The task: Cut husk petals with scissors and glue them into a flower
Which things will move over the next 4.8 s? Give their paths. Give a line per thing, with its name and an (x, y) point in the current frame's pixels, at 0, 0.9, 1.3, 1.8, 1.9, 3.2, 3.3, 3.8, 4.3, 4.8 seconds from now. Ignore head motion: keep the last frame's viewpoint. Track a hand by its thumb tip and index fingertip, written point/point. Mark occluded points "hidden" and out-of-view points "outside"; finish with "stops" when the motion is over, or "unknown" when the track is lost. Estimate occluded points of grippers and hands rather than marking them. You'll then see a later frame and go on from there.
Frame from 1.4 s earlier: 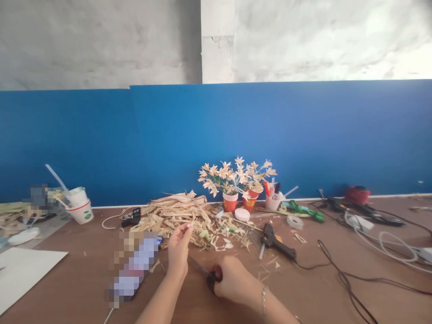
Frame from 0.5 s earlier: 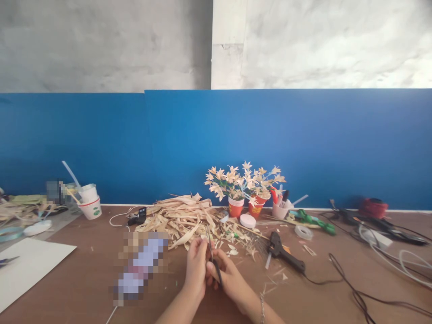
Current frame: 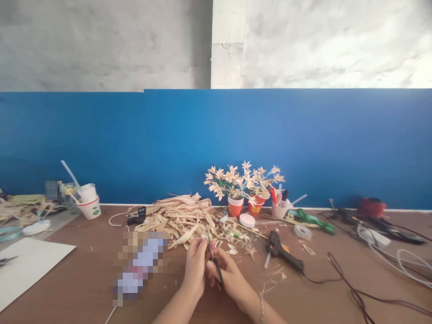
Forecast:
black-handled scissors: (215, 262) (216, 261) (216, 261) (217, 259) (217, 259) (220, 262) (221, 261) (236, 245) (233, 249) (210, 279)
small husk petal piece: (205, 238) (205, 237) (205, 237) (205, 236) (205, 236) (204, 240) (205, 240) (214, 248) (209, 243) (200, 235)
left hand: (209, 239)/(207, 243) (208, 238)/(208, 243) (209, 238)/(208, 243) (208, 238)/(208, 242) (208, 238)/(208, 242) (206, 242)/(205, 242) (206, 242)/(204, 242) (214, 250)/(216, 247) (206, 249)/(213, 245) (196, 241)/(201, 234)
right hand: (207, 263)/(209, 261) (209, 262)/(212, 261) (210, 263)/(211, 260) (210, 261)/(213, 261) (210, 261)/(214, 261) (211, 267)/(216, 263) (213, 265)/(217, 261) (227, 241)/(232, 235) (225, 245)/(226, 242) (210, 290)/(211, 279)

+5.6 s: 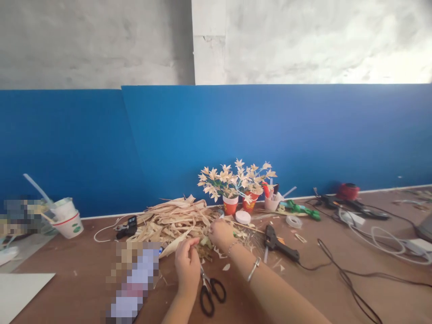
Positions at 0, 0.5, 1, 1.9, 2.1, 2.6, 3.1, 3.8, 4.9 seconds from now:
small husk petal piece: (198, 241) (204, 239) (214, 247) (214, 252) (213, 248) (214, 251) (214, 250) (214, 251) (217, 256)
left hand: (193, 249)/(199, 242) (199, 245)/(202, 236) (211, 252)/(215, 255) (206, 252)/(208, 258) (207, 249)/(208, 253) (210, 254)/(211, 261) (205, 251)/(208, 251) (209, 254)/(212, 261) (215, 255)/(219, 261)
right hand: (211, 232)/(212, 232) (211, 236)/(207, 236) (219, 250)/(216, 247) (226, 249)/(224, 251) (222, 246)/(218, 243) (219, 254)/(218, 257) (222, 249)/(220, 254) (222, 254)/(219, 259) (235, 234)/(231, 234)

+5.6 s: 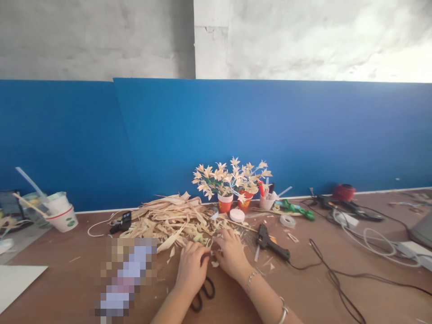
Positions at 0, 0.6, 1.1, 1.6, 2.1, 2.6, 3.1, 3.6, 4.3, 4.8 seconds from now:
small husk petal piece: (210, 252) (199, 242) hidden hidden hidden hidden hidden hidden hidden hidden
thin husk strip: hidden hidden hidden (180, 232) (181, 232) (183, 232) (200, 243) (199, 247) (200, 252) (203, 247)
left hand: (205, 257)/(211, 256) (190, 251)/(199, 241) (205, 260)/(213, 255) (179, 237)/(177, 236) (180, 238)/(180, 236) (184, 238)/(184, 237) (199, 239)/(201, 244) (202, 240)/(201, 250) (204, 249)/(200, 256) (203, 253)/(204, 249)
right hand: (218, 250)/(212, 242) (203, 244)/(203, 247) (203, 232)/(197, 232) (208, 226)/(208, 235) (191, 225)/(187, 229) (197, 230)/(195, 234) (201, 248)/(203, 252) (207, 253)/(202, 253) (206, 259)/(200, 261) (208, 249)/(203, 253)

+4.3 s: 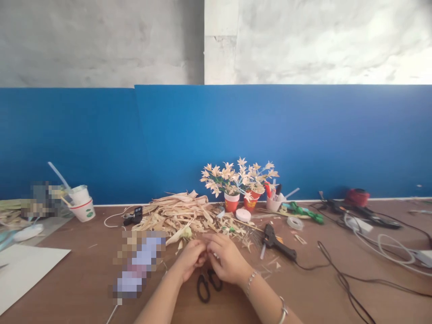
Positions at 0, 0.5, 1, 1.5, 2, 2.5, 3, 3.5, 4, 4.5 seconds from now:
thin husk strip: (206, 248) (209, 243) (211, 237) (210, 237) (210, 238) (210, 237) (208, 235) (207, 235) (211, 236) (213, 235)
left hand: (210, 245)/(207, 252) (209, 249)/(210, 246) (212, 240)/(212, 237) (212, 238)/(210, 242) (210, 238)/(207, 242) (210, 238)/(210, 243) (203, 230)/(208, 238) (199, 229)/(202, 232) (208, 239)/(213, 237) (208, 240)/(211, 239)
right hand: (212, 255)/(207, 256) (214, 245)/(209, 249) (211, 237)/(213, 241) (212, 239)/(212, 238) (211, 238)/(213, 244) (212, 238)/(213, 242) (215, 238)/(213, 242) (217, 236)/(214, 239) (215, 239)/(212, 242) (219, 235)/(216, 237)

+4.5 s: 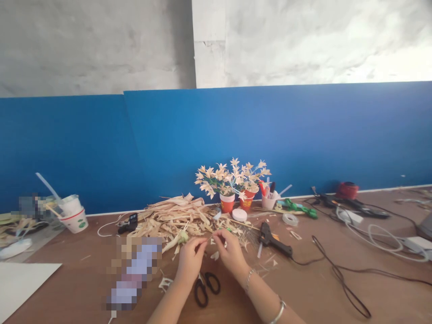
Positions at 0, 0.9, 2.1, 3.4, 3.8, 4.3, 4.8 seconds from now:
right hand: (216, 237)/(213, 239) (213, 239)/(212, 240) (210, 238)/(212, 243) (209, 239)/(211, 246) (211, 242)/(208, 247) (214, 242)/(211, 245) (212, 244)/(209, 248)

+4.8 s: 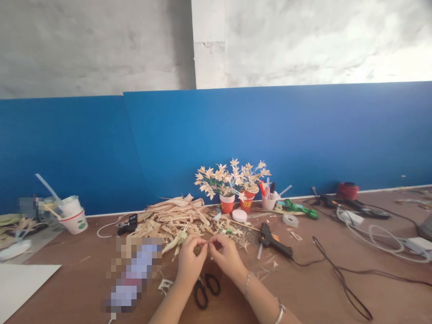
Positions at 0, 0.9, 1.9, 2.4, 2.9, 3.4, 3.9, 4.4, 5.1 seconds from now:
left hand: (205, 244)/(208, 246) (201, 238)/(205, 244) (197, 236)/(202, 238) (196, 237)/(201, 241) (201, 241)/(206, 236) (201, 241)/(204, 242) (202, 243)/(207, 241) (205, 242)/(207, 241) (207, 240)/(209, 239)
right hand: (212, 245)/(209, 249) (213, 245)/(209, 247) (216, 243)/(211, 243) (218, 240)/(213, 238) (216, 243)/(211, 243) (213, 243)/(209, 242) (213, 242)/(210, 245) stops

